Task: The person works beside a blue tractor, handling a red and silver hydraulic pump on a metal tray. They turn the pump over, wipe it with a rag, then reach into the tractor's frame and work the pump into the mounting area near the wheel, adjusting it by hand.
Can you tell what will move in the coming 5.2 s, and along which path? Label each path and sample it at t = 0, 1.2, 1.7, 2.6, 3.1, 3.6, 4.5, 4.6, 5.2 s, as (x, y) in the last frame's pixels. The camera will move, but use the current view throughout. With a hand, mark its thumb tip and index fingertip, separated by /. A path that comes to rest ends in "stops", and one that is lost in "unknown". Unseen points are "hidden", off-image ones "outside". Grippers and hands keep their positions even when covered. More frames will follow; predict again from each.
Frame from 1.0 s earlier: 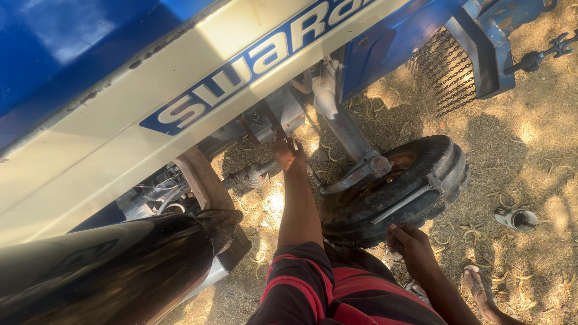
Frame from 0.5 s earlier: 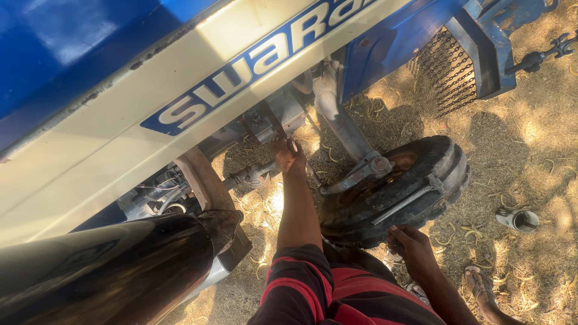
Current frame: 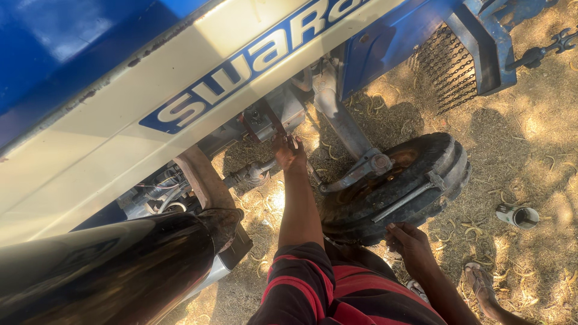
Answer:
small metal bolt: hidden hidden (370, 208) (339, 229) (339, 228) (330, 221) hidden hidden hidden
left hand: (280, 131)/(278, 129) (280, 131)/(276, 130) (327, 167)/(328, 166) (342, 236)/(335, 227) (341, 238)/(334, 233) (322, 226)/(320, 221) (241, 110)/(236, 112) (242, 107)/(242, 112) (245, 105)/(246, 110)
right hand: (393, 225)/(387, 229) (393, 225)/(387, 228) (377, 215)/(371, 209) (340, 223)/(338, 216) (342, 220)/(343, 219) (339, 216)/(340, 217) (400, 223)/(397, 226) (402, 226)/(399, 228) (423, 218)/(418, 220)

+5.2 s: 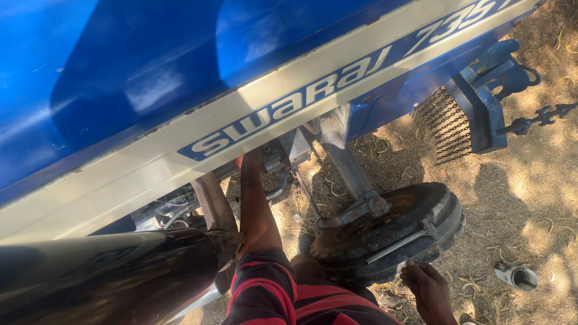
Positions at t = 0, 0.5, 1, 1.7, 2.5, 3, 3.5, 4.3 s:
left hand: (258, 138)/(258, 143) (265, 148)/(261, 145) (262, 147)/(259, 146) (273, 145)/(264, 141) (258, 145)/(255, 147) (256, 141)/(257, 140) (258, 144)/(255, 139) (243, 138)/(249, 131)
right hand: (413, 263)/(409, 266) (406, 263)/(403, 265) (409, 263)/(407, 263) (405, 251)/(400, 254) (403, 253)/(398, 256) (402, 254)/(397, 258) (404, 257)/(400, 259) (366, 280)/(366, 282)

